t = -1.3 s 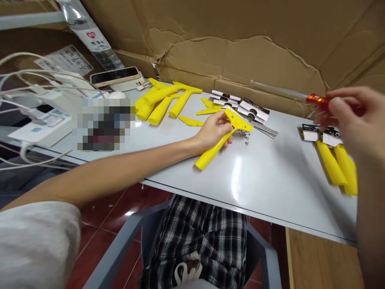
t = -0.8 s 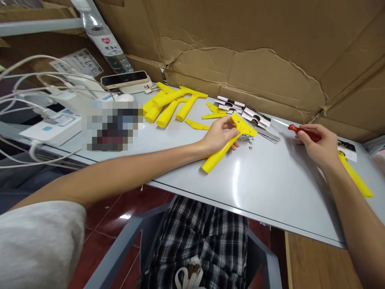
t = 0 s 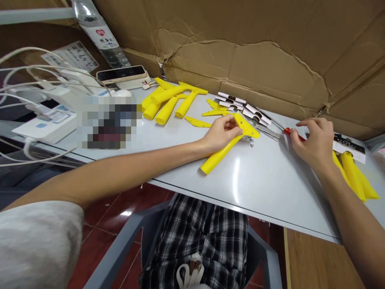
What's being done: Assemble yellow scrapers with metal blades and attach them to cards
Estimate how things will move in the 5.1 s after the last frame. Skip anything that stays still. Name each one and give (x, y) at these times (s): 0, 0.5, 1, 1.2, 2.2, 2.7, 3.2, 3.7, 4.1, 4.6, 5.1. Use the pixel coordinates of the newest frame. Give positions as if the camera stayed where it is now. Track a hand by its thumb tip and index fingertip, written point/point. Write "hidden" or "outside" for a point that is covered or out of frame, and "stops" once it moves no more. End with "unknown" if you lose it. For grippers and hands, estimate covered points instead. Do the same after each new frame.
red-handled screwdriver: (287, 131) (293, 136) stops
yellow scraper with blade: (230, 144) (231, 144) (231, 145) (232, 144) (233, 132) (230, 108) (227, 97) (226, 97) (237, 115) (242, 131) (246, 141)
black and white packaging card: (257, 116) (257, 116) (259, 115) (259, 110) (265, 124) (254, 123) (251, 128) (249, 137) (248, 136) (245, 136) (249, 130)
left hand: (242, 131)/(242, 127) (242, 131)/(243, 127) (244, 131)/(242, 129) (243, 132)/(242, 128) (236, 111)/(232, 109) (224, 86)/(224, 93) (208, 80)/(212, 83) (207, 80)/(209, 82) (229, 100)/(226, 93) (235, 112)/(238, 103) (243, 119)/(243, 107)
right hand: (293, 130)/(296, 125) (268, 126)/(272, 126) (260, 116)/(270, 122) (260, 117)/(272, 120) (275, 129)/(284, 132) (268, 132)/(273, 133) (267, 134)/(272, 134) (263, 139)/(265, 135) (260, 137)/(264, 135) (257, 139)/(262, 136) (261, 134)/(265, 132)

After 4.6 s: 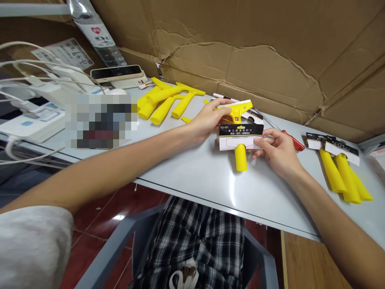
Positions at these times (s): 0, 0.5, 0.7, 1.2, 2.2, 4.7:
yellow scraper with blade: (239, 132) (243, 142) (242, 143) (246, 141) (250, 159) (246, 168)
black and white packaging card: (241, 136) (245, 131) (244, 130) (249, 126) (244, 126) (244, 141)
left hand: (232, 113)/(234, 104) (240, 120)/(239, 108) (237, 129)/(239, 107) (241, 128)/(239, 104) (237, 131)/(239, 115) (231, 137)/(231, 137)
right hand: (254, 140)/(259, 137) (257, 136)/(261, 133) (258, 135)/(263, 128) (247, 146)/(245, 136) (246, 146)/(244, 141) (247, 164)/(250, 152)

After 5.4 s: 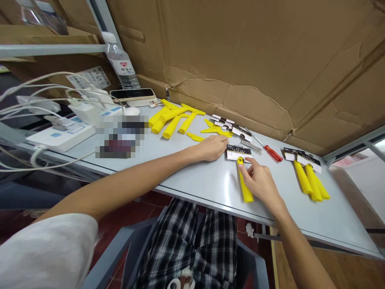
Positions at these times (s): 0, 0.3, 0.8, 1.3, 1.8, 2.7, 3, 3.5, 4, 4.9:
yellow scraper with blade: (243, 173) (242, 173) (242, 173) (250, 173) (255, 176) (305, 176) (304, 173) (303, 173) (309, 173) (309, 173)
black and white packaging card: (239, 153) (239, 154) (239, 154) (241, 150) (245, 151) (297, 157) (297, 156) (295, 156) (305, 157) (305, 157)
left hand: (227, 148)/(228, 145) (223, 153)/(223, 143) (221, 172)/(219, 155) (219, 173)/(219, 156) (219, 173)/(218, 156) (227, 162)/(229, 159) (227, 162)/(229, 159) (226, 162)/(229, 159) (232, 147)/(233, 146) (189, 114)/(184, 109)
right hand: (242, 165)/(245, 160) (255, 172)/(258, 160) (251, 167)/(254, 160) (245, 166)/(243, 156) (250, 168)/(247, 157) (308, 167)/(311, 156) (303, 163)/(308, 155) (300, 168)/(306, 160) (270, 149)/(270, 144) (264, 145)/(263, 145)

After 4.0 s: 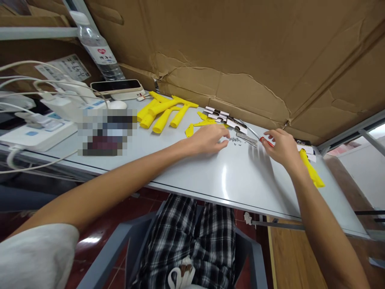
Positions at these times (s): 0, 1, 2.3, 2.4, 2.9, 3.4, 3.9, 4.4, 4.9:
yellow scraper body: (162, 106) (163, 110) (198, 104) (201, 104) (235, 144) (225, 170) (231, 169) (231, 160) (229, 161)
bunch of yellow scraper bodies: (163, 119) (163, 119) (177, 135) (179, 136) (183, 128) stops
left hand: (226, 140)/(227, 139) (181, 107)/(175, 102) unknown
right hand: (265, 140)/(265, 135) (259, 136)/(259, 137) (257, 136)/(255, 138) (256, 136)/(255, 137) (242, 141)/(241, 142) (233, 153)/(227, 158) (234, 151)/(228, 154) (254, 142)/(252, 136) (253, 143)/(252, 142)

